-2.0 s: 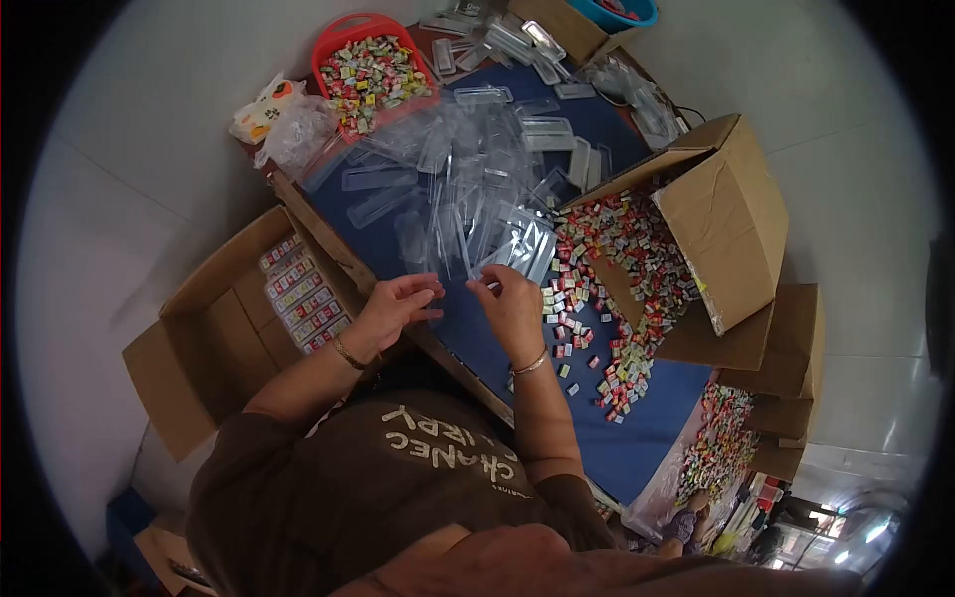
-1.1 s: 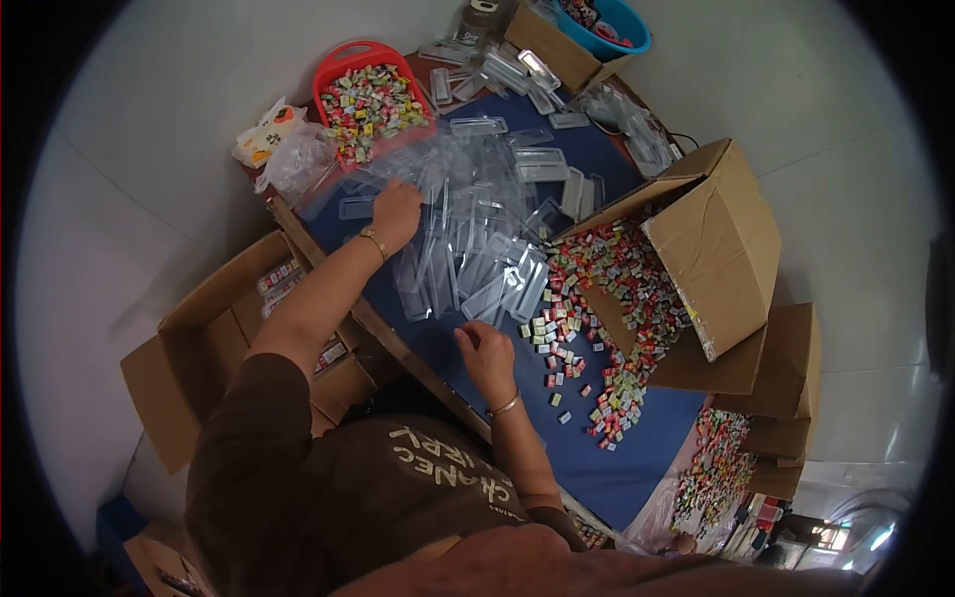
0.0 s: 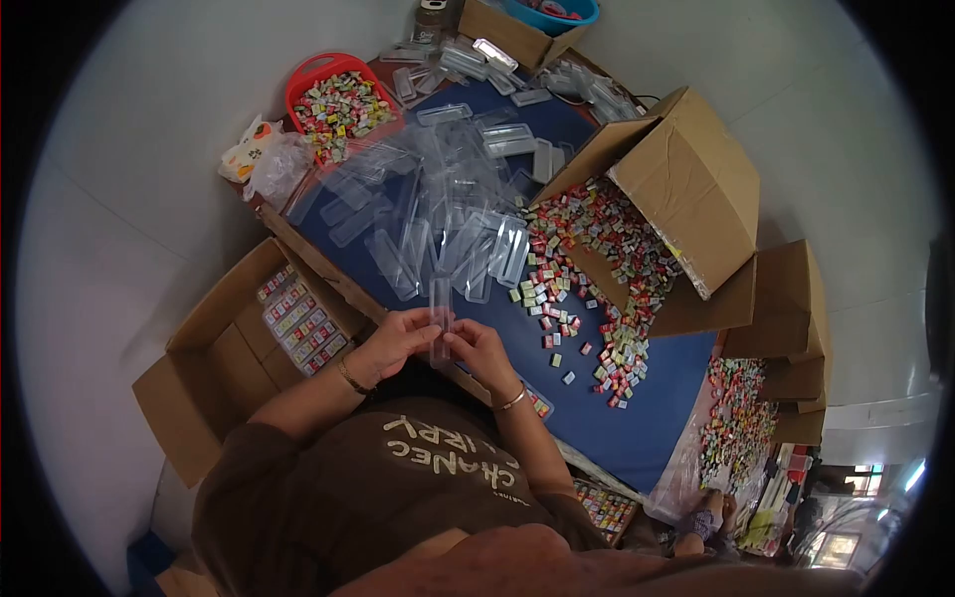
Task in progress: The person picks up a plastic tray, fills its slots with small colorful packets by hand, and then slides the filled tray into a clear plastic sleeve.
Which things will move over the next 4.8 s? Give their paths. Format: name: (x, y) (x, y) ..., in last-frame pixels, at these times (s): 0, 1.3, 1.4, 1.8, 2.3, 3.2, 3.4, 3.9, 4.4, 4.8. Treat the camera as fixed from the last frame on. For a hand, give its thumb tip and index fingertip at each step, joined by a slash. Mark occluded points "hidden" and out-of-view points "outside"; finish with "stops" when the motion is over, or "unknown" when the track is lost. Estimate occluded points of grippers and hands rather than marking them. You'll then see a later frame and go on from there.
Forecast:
clear plastic tray: (440, 318) (470, 321) (476, 322) (454, 310) (467, 318) (470, 326) (466, 321) (453, 315) (443, 312) (475, 359)
clear plastic tray: hidden (466, 304) (474, 303) (478, 264) hidden hidden hidden hidden hidden hidden
clear plastic tray: hidden hidden hidden hidden hidden hidden (459, 302) (447, 293) (477, 252) hidden
left hand: (438, 332)/(447, 313) (470, 332)/(471, 317) (475, 333)/(477, 318) (454, 310)/(456, 301) (469, 325)/(469, 306) (467, 328)/(467, 309) (461, 327)/(462, 310) (454, 322)/(454, 300) (443, 314)/(449, 308) (463, 347)/(468, 344)
right hand: (446, 335)/(441, 336) (472, 356)/(470, 355) (481, 354)/(479, 355) (489, 290)/(494, 285) (474, 344)/(472, 340) (474, 346)/(474, 351) (477, 344)/(477, 348) (462, 339)/(465, 333) (490, 274)/(495, 265) (516, 399)/(515, 378)

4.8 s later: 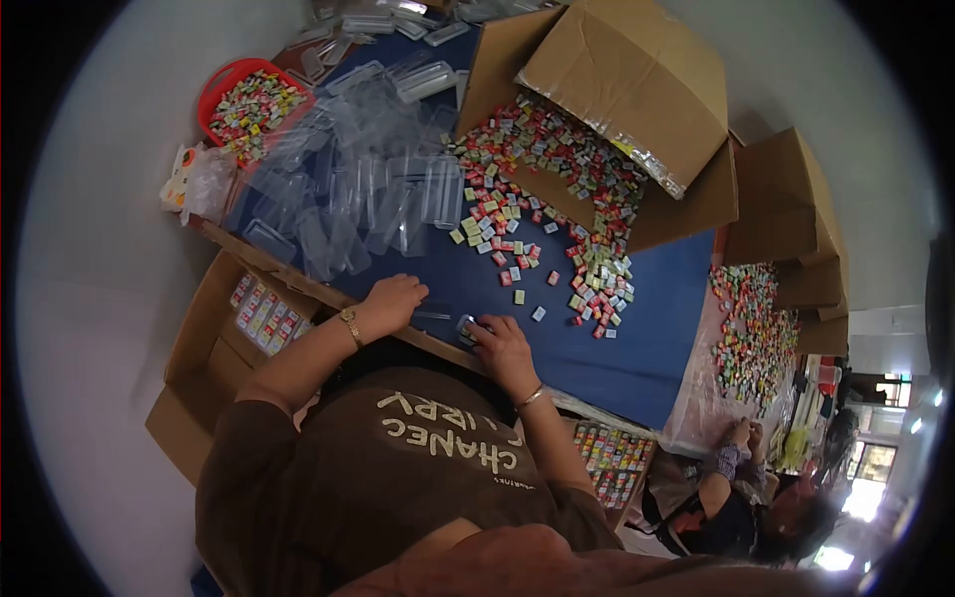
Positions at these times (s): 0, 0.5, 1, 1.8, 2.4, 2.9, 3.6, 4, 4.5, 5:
clear tray of colorful packets: (477, 336) (497, 337) (485, 324) (487, 333) stops
clear plastic tray: (428, 313) (431, 278) (462, 284) (493, 296) (491, 320) (485, 313) (497, 306) stops
left hand: (412, 304)/(418, 299) (399, 279)/(404, 267) (438, 308)/(457, 276) (467, 309)/(484, 285) (503, 297)/(508, 282) (467, 314)/(474, 301) (480, 296)/(490, 281) (496, 272)/(504, 254) (470, 281)/(482, 265) (484, 288)/(494, 271)
right hand: (479, 349)/(470, 326) (514, 367)/(524, 334) (501, 346)/(504, 315) (525, 313)/(535, 296) (525, 301)/(532, 283) (494, 329)/(502, 316) (508, 296)/(515, 280) (506, 281)/(510, 265) (521, 271)/(523, 258) (524, 287)/(532, 272)

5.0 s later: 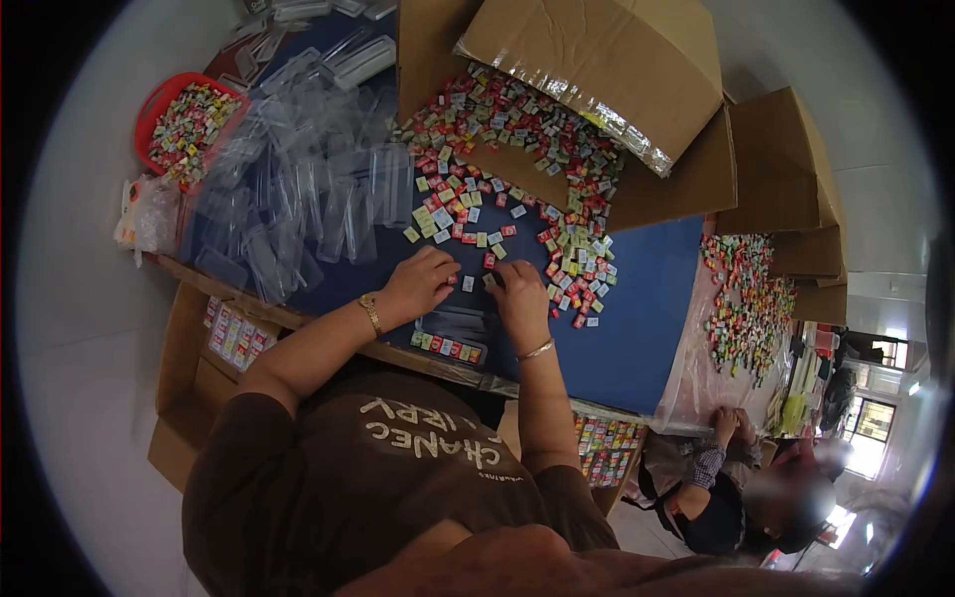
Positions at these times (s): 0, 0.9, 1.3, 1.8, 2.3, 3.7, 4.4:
small blue packet: (518, 315) (518, 315) (518, 315) (516, 311) (514, 308) (480, 293) hidden
small blue packet: (467, 284) (467, 284) (467, 284) (467, 284) (467, 284) (465, 289) (458, 320)
small red packet: (451, 279) (454, 285) (454, 285) (454, 285) hidden (455, 287) (448, 317)
small green packet: hidden hidden (436, 278) (442, 284) hidden (446, 287) (439, 315)
left hand: (446, 289)/(456, 269) (433, 285)/(440, 270) (425, 289)/(435, 267) (434, 296)/(444, 275) (453, 299)/(465, 274) (441, 298)/(451, 281) (425, 317)/(431, 305)
right hand: (491, 284)/(498, 267) (501, 263)/(499, 245) (446, 289)/(446, 279) (476, 296)/(479, 275) (515, 317)/(516, 298) (484, 304)/(482, 283) (490, 337)/(492, 325)

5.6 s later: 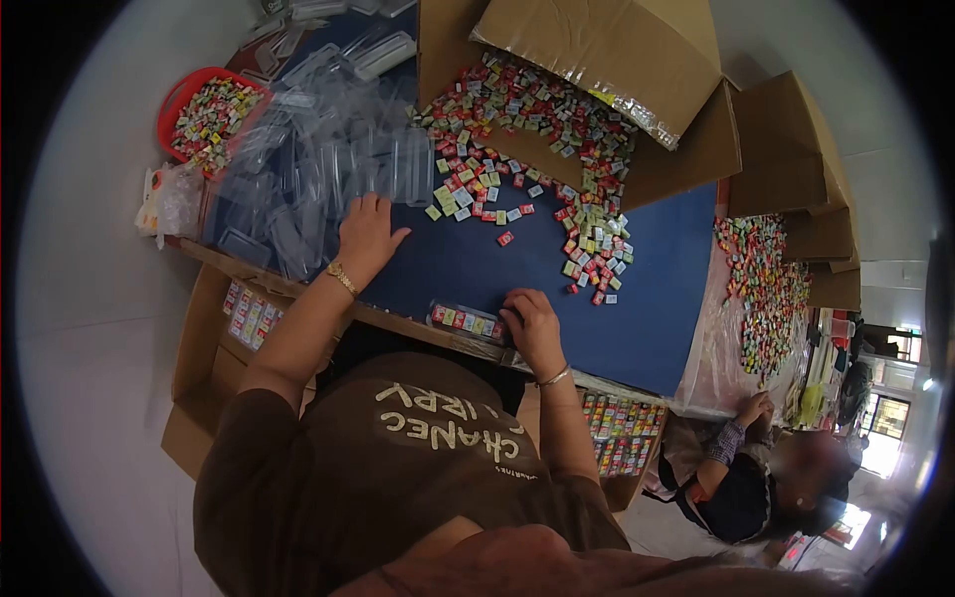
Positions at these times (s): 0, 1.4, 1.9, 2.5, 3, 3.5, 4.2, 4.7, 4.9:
clear plastic tray: (373, 187) (458, 276) stops
small red packet: (504, 239) (504, 239) (504, 239) (504, 239) (466, 231) hidden hidden (468, 243) (468, 243)
small green packet: hidden (443, 233) (462, 241) (463, 243) hidden hidden hidden (458, 241) (458, 241)
small blue packet: hidden (513, 213) (513, 213) (513, 213) (513, 213) (512, 211) (505, 230) (500, 244) (500, 244)
left hand: (397, 221)/(387, 206) (443, 240)/(447, 223) (455, 227)/(466, 217) (456, 256)/(463, 228) (465, 254)/(473, 237) (459, 251)/(466, 235) (465, 247)/(468, 230) (436, 219)/(443, 210) (434, 222)/(448, 209)
right hand: (505, 311)/(510, 304) (492, 234)/(495, 222) (503, 240)/(503, 222) (495, 251)/(501, 232) (490, 255)/(499, 236) (511, 229)/(511, 214) (495, 239)/(502, 221) (521, 231)/(517, 221) (521, 253)/(517, 233)

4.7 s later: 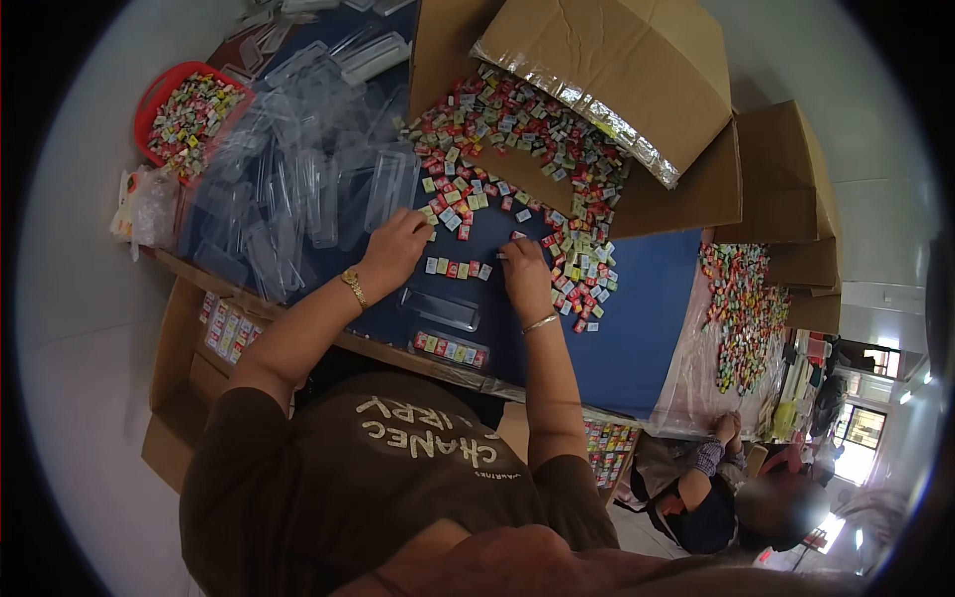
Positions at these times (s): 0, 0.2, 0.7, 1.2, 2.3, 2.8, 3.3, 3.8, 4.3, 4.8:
left hand: (420, 243)/(428, 234) (418, 245)/(433, 233) (415, 276)/(421, 253) (429, 277)/(440, 256) (429, 319)/(434, 311) (436, 315)/(441, 309) (436, 322)/(441, 318) (435, 323)/(440, 319) (435, 320)/(438, 314) (416, 319)/(434, 291)
right hand: (507, 258)/(504, 247) (506, 281)/(503, 261) (496, 286)/(501, 260) (475, 280)/(473, 259) (448, 320)/(450, 316) (457, 323)/(461, 314) (463, 323)/(465, 322) (458, 321)/(458, 317) (474, 312)/(476, 307) outside/(560, 563)

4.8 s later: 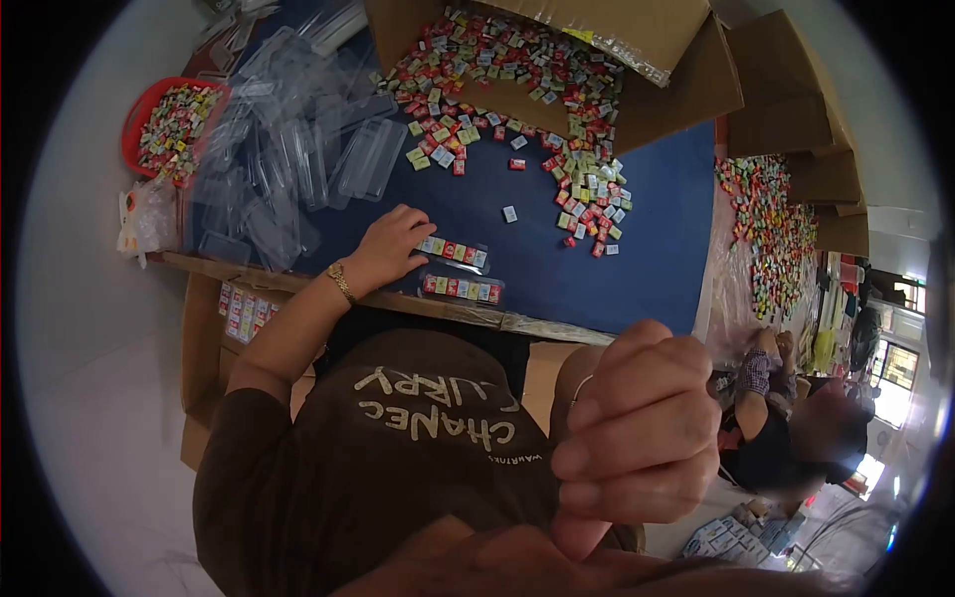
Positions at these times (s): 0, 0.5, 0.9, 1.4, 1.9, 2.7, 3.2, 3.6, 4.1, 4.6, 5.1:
clear plastic tray: (451, 251) (463, 228) (462, 283) stops
clear plastic tray: (370, 158) (370, 158) (370, 158) (370, 158) (376, 151) (410, 183) (429, 217) (449, 204) (465, 216) (451, 234) (451, 234)
clear plastic tray: hidden hidden hidden hidden (358, 142) (326, 158) stops
left hand: (423, 262)/(436, 231) (437, 238)/(444, 212) (433, 286)/(442, 266) (400, 201)/(387, 176) (375, 184)/(368, 162) (383, 181)/(386, 161) (409, 233)/(414, 216) (424, 199)/(423, 185) (442, 240)/(447, 212) (439, 214)/(442, 191) (427, 183)/(426, 163)
right hand: (528, 555)/(560, 504) (483, 244)/(481, 210) (494, 300)/(488, 271) (502, 278)/(504, 257) (502, 237)/(507, 223) (436, 200)/(437, 180) (443, 225)/(441, 205) (479, 214)/(487, 202) (488, 221)/(495, 207) (460, 168)/(466, 152) (456, 181)/(451, 164)

